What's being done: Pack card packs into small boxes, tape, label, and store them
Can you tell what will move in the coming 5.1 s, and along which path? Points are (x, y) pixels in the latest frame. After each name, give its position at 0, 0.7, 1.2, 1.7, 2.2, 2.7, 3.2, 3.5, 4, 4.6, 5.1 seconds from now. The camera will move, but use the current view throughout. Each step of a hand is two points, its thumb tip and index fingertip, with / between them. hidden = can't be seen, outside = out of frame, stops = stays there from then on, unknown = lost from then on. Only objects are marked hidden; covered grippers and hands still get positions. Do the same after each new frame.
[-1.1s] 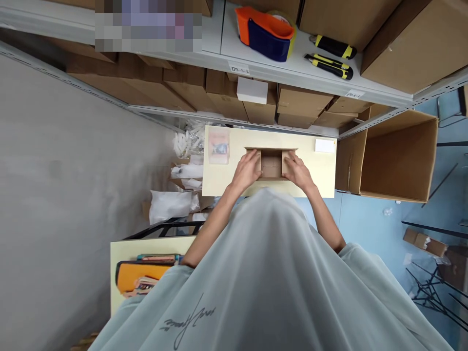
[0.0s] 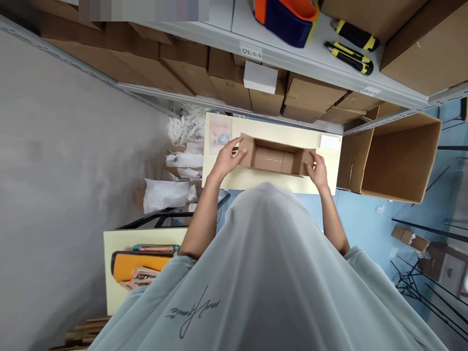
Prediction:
small cardboard box: (276, 157) (258, 151) (269, 153) (313, 171) (313, 171) (313, 171) (313, 171) (313, 171) (291, 159) (282, 166) (283, 155)
pink card pack in white wrap: (220, 136) (217, 128) (210, 122) (275, 133) (273, 142) (289, 152) (293, 145) (295, 146) (279, 146) (269, 159) (280, 156)
left hand: (242, 150)/(240, 136) (235, 137)/(223, 131) (217, 132)/(212, 127) (260, 155)/(270, 147) (269, 161)/(279, 159) (270, 148)/(269, 143) (275, 148)/(277, 139) (290, 166)/(295, 155) (264, 146)/(263, 125) (254, 155)/(257, 142) (255, 167)/(256, 156)
right hand: (307, 161)/(309, 151) (266, 165)/(268, 160) (277, 163)/(275, 160) (287, 155)/(283, 137) (288, 161)/(284, 160) (299, 171)/(296, 161) (303, 150)/(296, 152) (296, 156)/(288, 151) (292, 158)/(283, 150) (280, 163)/(275, 157) (300, 154)/(297, 145)

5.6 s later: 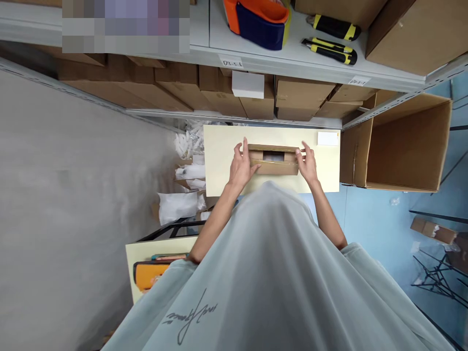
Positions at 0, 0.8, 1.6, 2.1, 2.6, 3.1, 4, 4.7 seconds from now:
small cardboard box: (273, 160) (270, 153) (263, 153) stops
orange and blue tape dispenser: (257, 22) (257, 22) (257, 22) (254, 8) (260, 96) (256, 169) hidden (265, 151)
left hand: (260, 165)/(250, 144) (252, 152)/(249, 147) (242, 131)/(244, 128) (237, 32)/(242, 19) (244, 124)/(245, 116) (219, 163)/(222, 155) (225, 166)/(226, 169) (230, 151)/(230, 155)
right hand: (296, 151)/(298, 144) (292, 154)/(292, 152) (277, 111)/(277, 108) (259, 35)/(264, 14) (243, 115)/(252, 106) (246, 185)/(256, 172) unknown

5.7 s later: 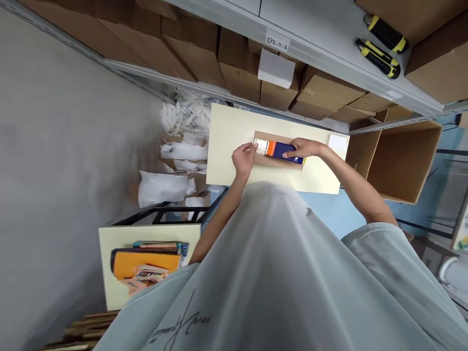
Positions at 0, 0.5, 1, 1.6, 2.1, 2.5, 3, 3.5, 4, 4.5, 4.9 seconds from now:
orange and blue tape dispenser: (284, 151) (304, 153) (325, 160) (322, 162) (330, 93) outside (321, 4) stops
left hand: (255, 144)/(253, 145) (252, 143)/(251, 143) (253, 143)/(252, 143) (254, 143)/(253, 144) (316, 115)/(326, 99) (316, 62)/(330, 12) (257, 126)/(250, 111) (273, 148)/(258, 141) (257, 149)/(259, 145) (242, 156)/(247, 149) (239, 136)/(245, 127)
right hand: (281, 160)/(292, 157) (300, 161)/(308, 160) (323, 165)/(328, 166) (318, 167)/(317, 165) (333, 109)/(333, 101) (322, 24)/(324, 8) (323, 89)/(332, 66) (293, 153)/(306, 151) (306, 155)/(300, 160) (289, 172)/(287, 173) (338, 64)/(335, 46)

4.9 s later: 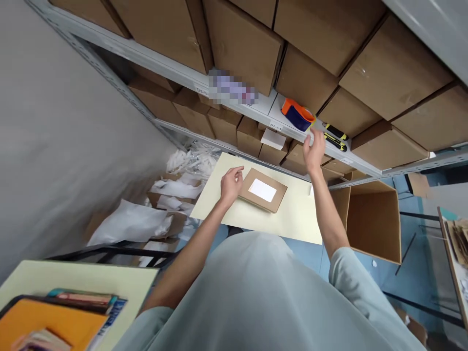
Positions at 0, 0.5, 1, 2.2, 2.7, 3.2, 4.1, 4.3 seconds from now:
orange and blue tape dispenser: (298, 115) (289, 111) (280, 215) (291, 235) (299, 228) (295, 217) (298, 220) (289, 221)
left hand: (239, 174)/(245, 168) (273, 199)/(277, 193) (281, 230)/(279, 227) (283, 230)/(282, 232) (259, 220)/(257, 222) (262, 201)/(261, 203) (279, 192)/(266, 193) (271, 196)/(257, 194)
right hand: (307, 139)/(306, 131) (291, 120)/(294, 118) (282, 226)/(275, 225) (296, 245)/(298, 240) (299, 234)/(307, 232) (293, 222)/(297, 216) (295, 226)/(298, 225) (287, 229)/(291, 227)

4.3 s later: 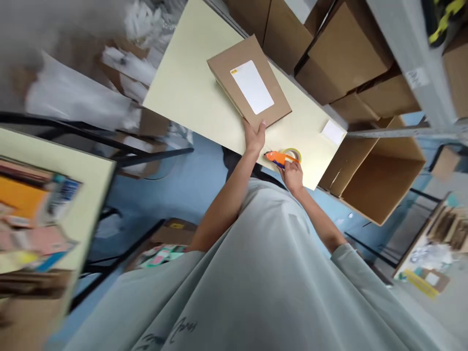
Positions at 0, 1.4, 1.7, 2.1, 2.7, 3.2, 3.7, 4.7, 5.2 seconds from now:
small cardboard box: (249, 85) hidden (239, 102) (243, 102) (239, 98) (238, 51) (238, 57) (234, 81) (265, 35)
orange and blue tape dispenser: (283, 159) (281, 133) (253, 142) (257, 154) (287, 130) (251, 128) (274, 160) (288, 104) outside
right hand: (278, 167)/(283, 167) (282, 138)/(279, 139) (255, 149)/(250, 148) (264, 161)/(259, 157) (288, 135)/(286, 134) (242, 130)/(240, 130) (266, 164)/(271, 165) (278, 104)/(279, 108) outside

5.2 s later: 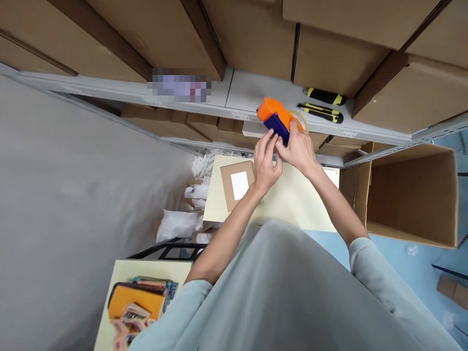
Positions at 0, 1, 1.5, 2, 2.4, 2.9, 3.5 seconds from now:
small cardboard box: (239, 184) (240, 184) (239, 183) (237, 186) (242, 187) (262, 196) (278, 186)
left hand: (278, 154)/(277, 136) (257, 196)/(255, 187) (254, 199)/(254, 188) (252, 179)/(249, 170) (244, 162)/(242, 168) (260, 196)/(250, 194) (262, 202)/(257, 193)
right hand: (277, 135)/(284, 122) (271, 199)/(273, 196) unknown

